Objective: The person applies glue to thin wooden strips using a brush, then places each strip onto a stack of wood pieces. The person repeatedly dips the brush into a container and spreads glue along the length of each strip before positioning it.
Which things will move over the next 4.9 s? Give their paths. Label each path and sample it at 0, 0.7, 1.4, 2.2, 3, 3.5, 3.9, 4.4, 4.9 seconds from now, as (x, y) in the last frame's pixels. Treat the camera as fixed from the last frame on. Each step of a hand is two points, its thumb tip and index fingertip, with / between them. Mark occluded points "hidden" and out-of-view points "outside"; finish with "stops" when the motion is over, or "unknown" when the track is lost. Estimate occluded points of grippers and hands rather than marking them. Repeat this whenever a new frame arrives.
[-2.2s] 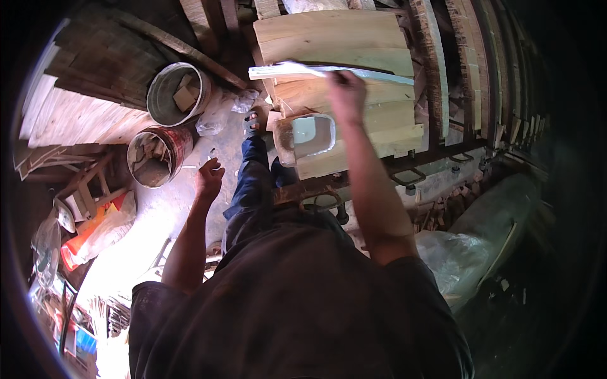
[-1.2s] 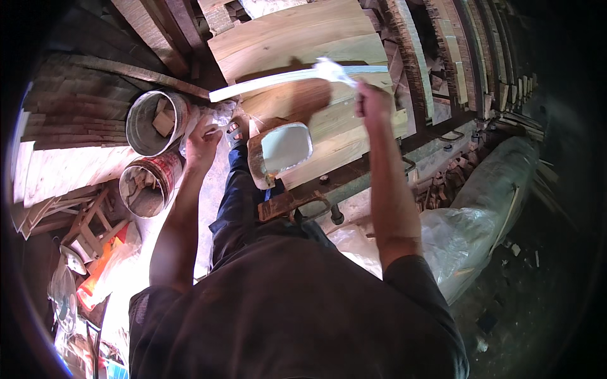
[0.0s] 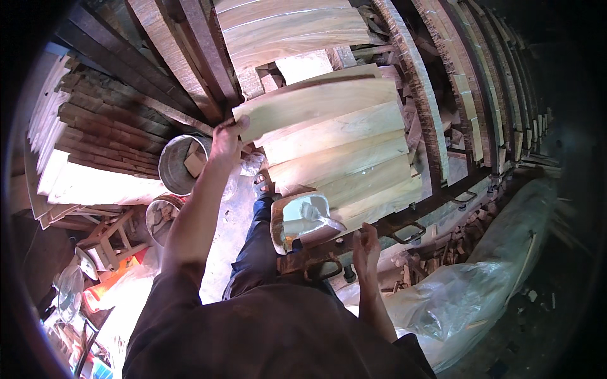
thin wooden strip: (315, 102) (308, 66) stops
thin wooden strip: (315, 95) (315, 95) (315, 95) (315, 95) (329, 104) (325, 132) (323, 136) (320, 137) (316, 128)
left hand: (247, 118)/(253, 115) (253, 80)/(250, 83) (254, 93)/(241, 78) (287, 80)/(284, 55) (287, 117)/(293, 102) (280, 167)/(284, 141) (257, 168)/(257, 143) (256, 169)/(258, 151) (258, 167)/(259, 162)
right hand: (357, 233)/(365, 225) (375, 268)/(381, 266) (364, 260)/(363, 255) (359, 260)/(361, 257) (357, 262)/(357, 254) (364, 248)/(374, 235) (330, 229)/(329, 218) (323, 220)/(324, 216) (337, 207)/(339, 216)

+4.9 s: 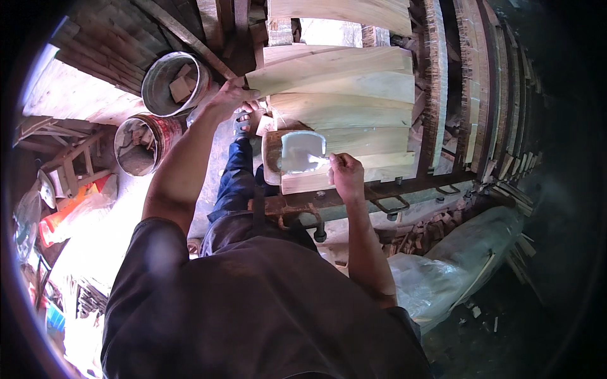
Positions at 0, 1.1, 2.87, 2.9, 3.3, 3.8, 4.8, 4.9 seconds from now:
glue brush: (320, 159) (322, 156) (396, 73) (398, 73) (415, 78) (418, 81) (309, 103) (284, 111)
thin wooden strip: (332, 72) (334, 76) (334, 76) (334, 76) (334, 76) (334, 76) (326, 89) (327, 90)
left hand: (260, 92)/(261, 89) (282, 180)/(276, 137) (285, 181)/(282, 142) (284, 182)/(281, 141) (238, 130)/(220, 98) (252, 95)/(250, 82) (249, 113)/(245, 98) (251, 111)/(248, 95)
right hand: (332, 155)/(331, 166) (340, 159)/(338, 165) (409, 75)/(413, 73) (412, 75)/(415, 74) (432, 81)/(436, 80) (431, 88)/(435, 89) (329, 118)/(336, 114) (308, 131)/(315, 126)

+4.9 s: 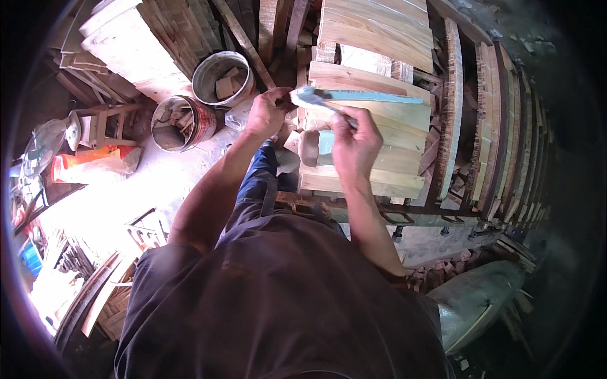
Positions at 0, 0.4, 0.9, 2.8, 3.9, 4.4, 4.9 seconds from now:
glue brush: (321, 102) (386, 105) (325, 104) (298, 106) (357, 175) (353, 171) (355, 179)
thin wooden strip: (356, 97) (361, 99) (369, 96) (357, 94) (382, 68) (377, 61) (375, 62)
left hand: (292, 105)/(292, 92) (296, 110)/(291, 97) (284, 113)/(285, 101) (275, 95)/(281, 87) (326, 56)/(330, 60) (324, 58)/(320, 62) (355, 76)/(361, 71)
right hand: (337, 115)/(343, 112) (401, 115)/(404, 113) (347, 114)/(354, 111) (311, 116)/(318, 102) (365, 188)/(370, 187) (359, 185)/(365, 184) (364, 195)/(370, 193)

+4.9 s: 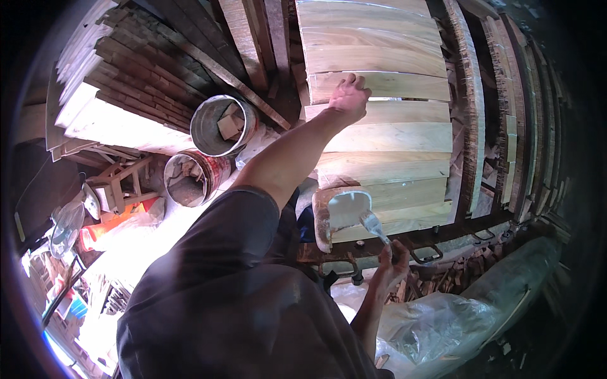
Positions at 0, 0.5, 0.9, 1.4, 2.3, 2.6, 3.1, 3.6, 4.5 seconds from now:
glue brush: (377, 230) (376, 234) (365, 233) (362, 243) (387, 270) (374, 237) (350, 214) (362, 198) (332, 147)
thin wooden strip: (381, 112) (381, 112) (385, 110) (385, 127) (367, 155) (368, 160) (375, 154) (379, 144) (379, 144)
left hand: (360, 105)/(366, 97) (362, 99)/(367, 93) (352, 123)/(363, 102) (359, 121)/(361, 112) (290, 163)/(290, 135) (290, 167)/(299, 143) (308, 165)/(304, 151) (282, 189)/(277, 178) (333, 281)/(326, 273)
right hand: (388, 247)/(394, 243) (386, 252)/(392, 249) (375, 250)/(381, 246) (372, 260)/(380, 256) (395, 284)/(400, 279) (385, 248)/(393, 242) (355, 214)/(356, 210) (381, 191)/(385, 199) (348, 146)/(352, 150)

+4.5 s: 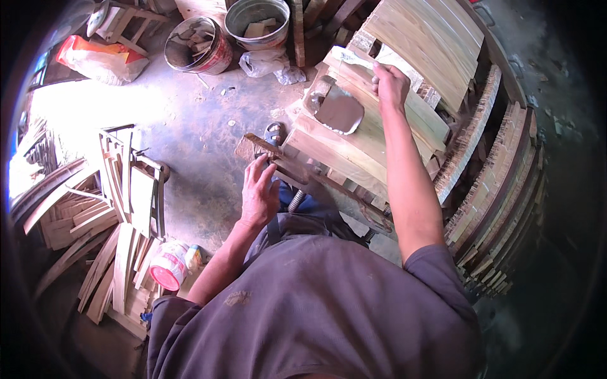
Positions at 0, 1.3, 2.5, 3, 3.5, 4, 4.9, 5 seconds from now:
glue brush: (362, 57) (441, 141) (370, 75) (350, 116) (363, 67) (352, 61) (392, 98) (411, 114)
left hand: (275, 185)/(275, 166) (232, 137)/(217, 132) (237, 138)/(234, 139) unknown
right hand: (376, 64)/(375, 70) (456, 150)/(456, 149) (383, 86)/(388, 80) (365, 114)/(365, 118) (383, 73)/(379, 78) (367, 60)/(371, 62) (406, 106)/(407, 107) (423, 124)/(423, 126)

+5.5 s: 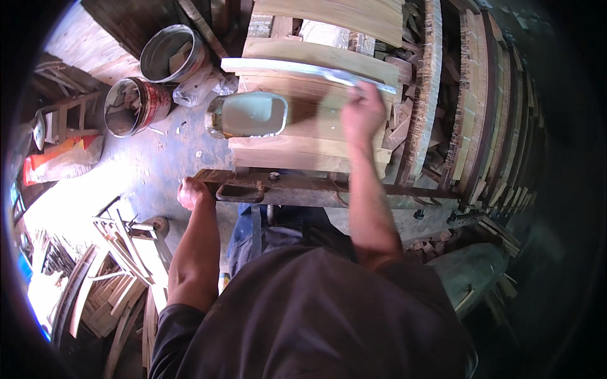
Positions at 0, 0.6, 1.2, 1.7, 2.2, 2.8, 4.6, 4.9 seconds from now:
glue brush: (341, 81) (419, 103) (428, 105) (285, 66) (221, 54) (397, 114) (265, 137) (265, 137)
thin wooden strip: (311, 71) (311, 71) (311, 71) (311, 71) (311, 71) (311, 71) (323, 38) (322, 36)
left hand: (190, 182)/(192, 183) (186, 185)/(191, 188) (186, 185)/(191, 187) (192, 183)/(195, 188) (189, 184)/(193, 183) (188, 174)/(187, 171) (242, 37)/(237, 30) (247, 37)/(242, 27)
right hand: (354, 89)/(356, 85) (423, 115)/(427, 109) (434, 116)/(437, 112) (295, 77)/(292, 64) (239, 61)/(236, 50) (405, 131)/(411, 125) (390, 65)/(399, 59) (397, 71)/(402, 67)

